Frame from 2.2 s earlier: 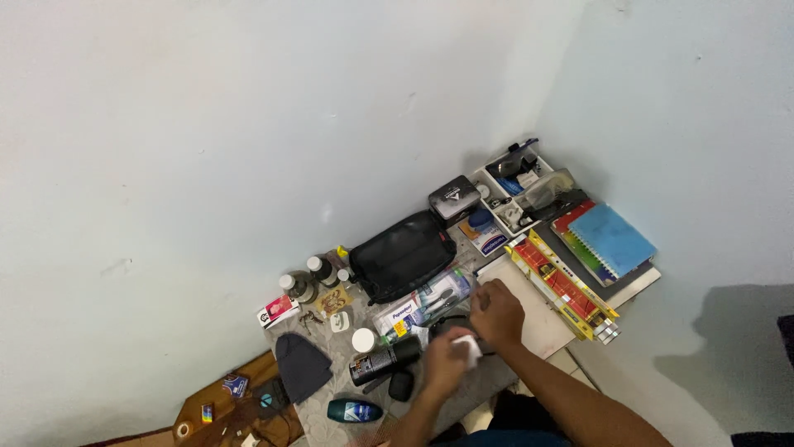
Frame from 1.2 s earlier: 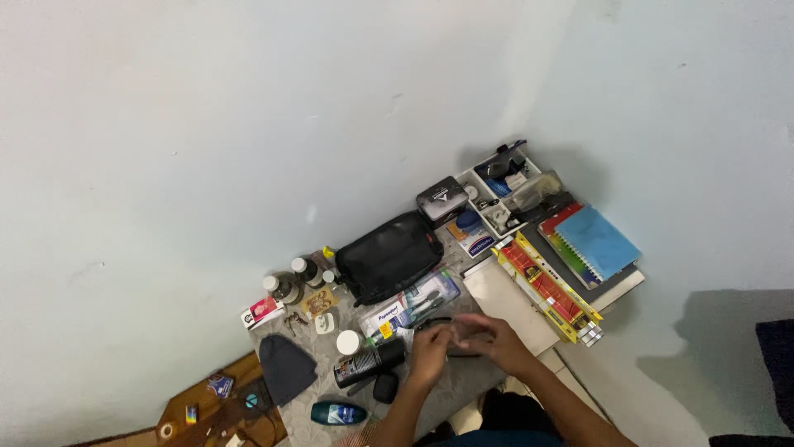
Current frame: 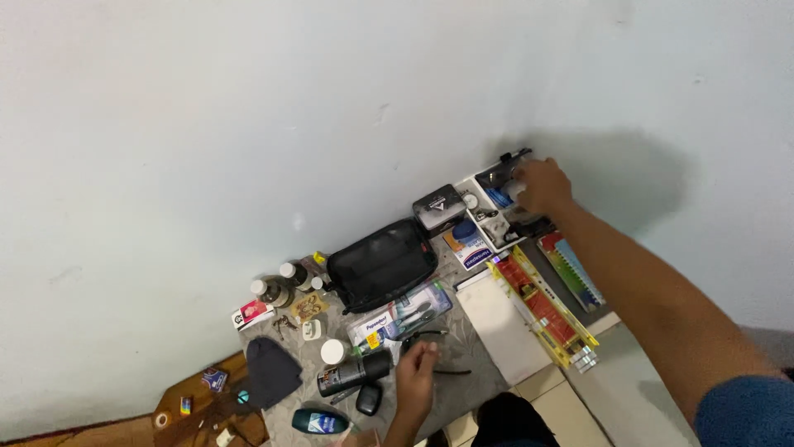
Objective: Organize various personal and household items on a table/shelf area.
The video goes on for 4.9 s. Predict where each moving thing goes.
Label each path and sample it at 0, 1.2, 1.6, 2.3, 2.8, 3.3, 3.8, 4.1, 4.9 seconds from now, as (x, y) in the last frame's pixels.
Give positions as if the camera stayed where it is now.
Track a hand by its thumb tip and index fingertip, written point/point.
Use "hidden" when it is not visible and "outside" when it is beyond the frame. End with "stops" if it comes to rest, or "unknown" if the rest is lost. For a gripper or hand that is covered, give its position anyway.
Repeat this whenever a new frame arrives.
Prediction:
black wristwatch: (411, 343) (411, 343) (411, 343) (411, 343) (401, 352) (406, 351) hidden hidden (400, 361)
white paper slips: hidden hidden (360, 364) (370, 353) (380, 359) (364, 375) (375, 353) (382, 359) (385, 384)
left hand: (434, 345)/(436, 362) (376, 342)/(387, 359) (366, 350)/(365, 351) (378, 347)/(359, 335) (372, 354)/(358, 343) (346, 344)/(365, 340) (355, 332)/(384, 321) (374, 330)/(392, 330) (360, 365)/(386, 364)
right hand: (521, 193)/(518, 173) (425, 324)/(412, 298) (433, 327)/(421, 297) (432, 327)/(422, 293) (403, 367)/(402, 334) (397, 357)/(394, 348) (385, 371)/(370, 362) (387, 379)/(379, 373) (391, 395)/(385, 386)

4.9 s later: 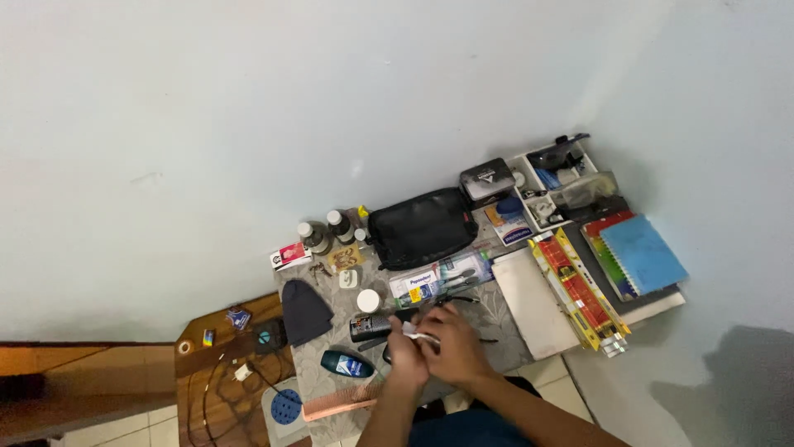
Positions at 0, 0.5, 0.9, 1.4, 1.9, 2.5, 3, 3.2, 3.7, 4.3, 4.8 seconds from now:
black wristwatch: (443, 303) (443, 303) (443, 303) (433, 318) (472, 319) (483, 311) (489, 324) (487, 324) (484, 314) (467, 312) (460, 313)
white paper slips: (417, 334) (415, 349) (413, 361) (375, 385) (373, 375) (385, 375) (449, 348) (461, 340) (470, 330) (460, 328) (455, 326)
left hand: (390, 315)/(417, 317) (417, 342)/(432, 349) (422, 347)/(434, 363) (387, 374)/(399, 389) (388, 369)/(394, 377) (402, 370)/(407, 379) (463, 349)/(463, 347) (476, 342)/(474, 332) (485, 326)/(475, 301) (474, 325)/(460, 301) (468, 323)/(452, 302)
right hand: (426, 343)/(421, 334) (439, 373)/(432, 363) (434, 368)/(432, 369) (421, 328)/(439, 319) (481, 323)/(478, 325) (489, 324)/(486, 317) (498, 339)/(504, 336) (497, 338)/(501, 332) (486, 335)/(488, 325) (485, 337)/(481, 324) (479, 338)/(473, 324)

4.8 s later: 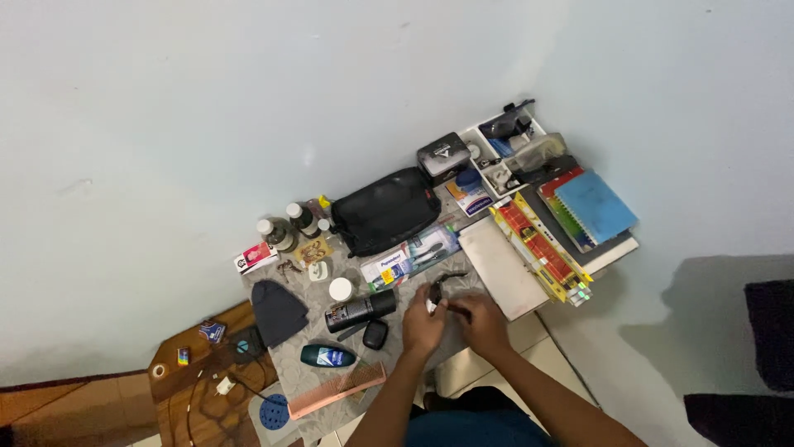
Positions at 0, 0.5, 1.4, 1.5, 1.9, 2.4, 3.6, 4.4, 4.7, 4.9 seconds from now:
black wristwatch: (437, 293) (435, 294) (443, 292) (441, 294) (445, 293) (456, 290) stops
black spray can: (360, 312) (360, 312) (360, 312) (360, 312) (360, 312) (360, 312) (322, 333) (302, 320) (298, 316) (292, 315)
white paper slips: (431, 305) (429, 307) (427, 309) (424, 311) (422, 317) (401, 345) (315, 366) (300, 336) (286, 351) (282, 366)
left hand: (443, 300)/(425, 283) (444, 305)/(424, 285) (441, 305)/(426, 291) (433, 311)/(424, 288) (430, 318)/(422, 297) (416, 343)/(414, 323) (332, 352)/(305, 327) (321, 326)/(297, 303) (317, 339)/(286, 314) (307, 349)/(285, 334)
right hand: (456, 314)/(449, 301) (453, 290)/(454, 269) (442, 302)/(447, 262) (440, 310)/(433, 268) (449, 310)/(434, 275) (427, 306)/(422, 268) (314, 345)/(317, 309) (362, 346)/(362, 328) (370, 342)/(376, 311) (372, 350)/(375, 314)

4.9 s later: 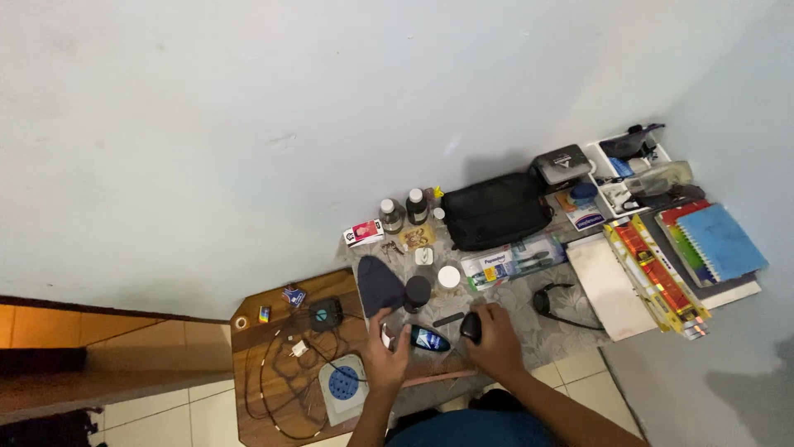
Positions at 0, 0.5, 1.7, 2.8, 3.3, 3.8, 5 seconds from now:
teal roll-on deodorant: (428, 338) (424, 337) (411, 328) stops
pink comb: (431, 371) (431, 371) (431, 371) (431, 371) (436, 369) (418, 337) (321, 407)
white paper slips: (386, 338) (407, 349) (422, 353) (408, 378) (421, 360) (414, 352) (417, 370)
thin dark nail file: (448, 319) (448, 319) (448, 319) (433, 310) (458, 319) (474, 336) hidden
left hand: (410, 327)/(390, 309) (423, 352)/(413, 319) (419, 323)/(439, 327) (395, 330)/(404, 354) (440, 368)/(422, 344) (412, 358)/(404, 328) (426, 373)/(419, 357)
right hand: (467, 342)/(474, 307) (468, 337)/(468, 305) (428, 354)/(426, 343) (442, 316)/(438, 310) (460, 323)/(462, 317) (467, 335)/(469, 329) (474, 391)/(440, 363)

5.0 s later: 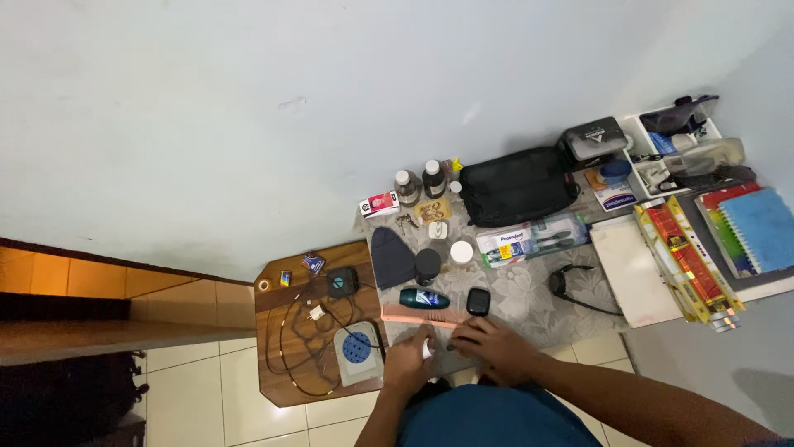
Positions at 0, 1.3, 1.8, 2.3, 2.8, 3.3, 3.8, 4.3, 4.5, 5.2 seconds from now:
white paper slips: (427, 349) (425, 296) (401, 279) (387, 275) (382, 272) (374, 278) (382, 283) (374, 275) (355, 277) (322, 323)
small green printed packet: (452, 344) (445, 266) (401, 271) (394, 278) (397, 287) (386, 281) (375, 276) (356, 270) (335, 272) hidden
left hand: (435, 353)/(430, 337) (427, 286)/(435, 279) (414, 268)/(417, 257) (384, 270)/(403, 273) (377, 264)/(394, 253) (366, 263)/(383, 287) (380, 264)/(399, 272) (369, 281)/(381, 265) (347, 280)/(362, 273) (312, 328)/(324, 335)
right hand: (483, 373)/(450, 344) (446, 272)/(448, 268) (413, 287)/(415, 281) (404, 301)/(401, 287) (403, 287)/(400, 274) (397, 302)/(394, 297) (394, 289)/(388, 270) (375, 281)/(371, 281) (355, 292)/(348, 288) (321, 323)/(327, 327)

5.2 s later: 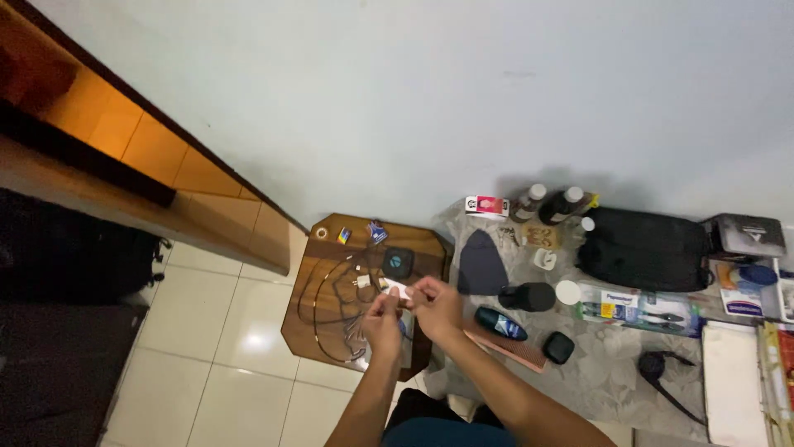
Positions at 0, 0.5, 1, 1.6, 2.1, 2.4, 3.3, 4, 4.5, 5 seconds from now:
white paper slips: (397, 289) (344, 303) (343, 288) (334, 289) stops
dark folded face mask: (481, 263) (481, 263) (481, 263) (481, 263) (481, 263) (481, 263) (483, 251) (485, 237) (492, 238) (492, 238)
left hand: (394, 292)/(402, 303) (337, 303)/(338, 306) (343, 298)/(343, 298) (405, 275)/(411, 276) (489, 272)/(495, 277) (488, 264)/(492, 263) (475, 259)/(456, 234) (475, 230)/(463, 223) (475, 269)/(472, 245) (514, 309)/(515, 270)
right hand: (407, 292)/(410, 298) (398, 321)/(393, 318) (394, 336)/(390, 336) (418, 271)/(415, 272) (604, 266)/(593, 262) (548, 235)/(549, 224) (516, 231)/(514, 221) (507, 233)/(513, 232) (566, 271)/(543, 235) (524, 305)/(534, 268)

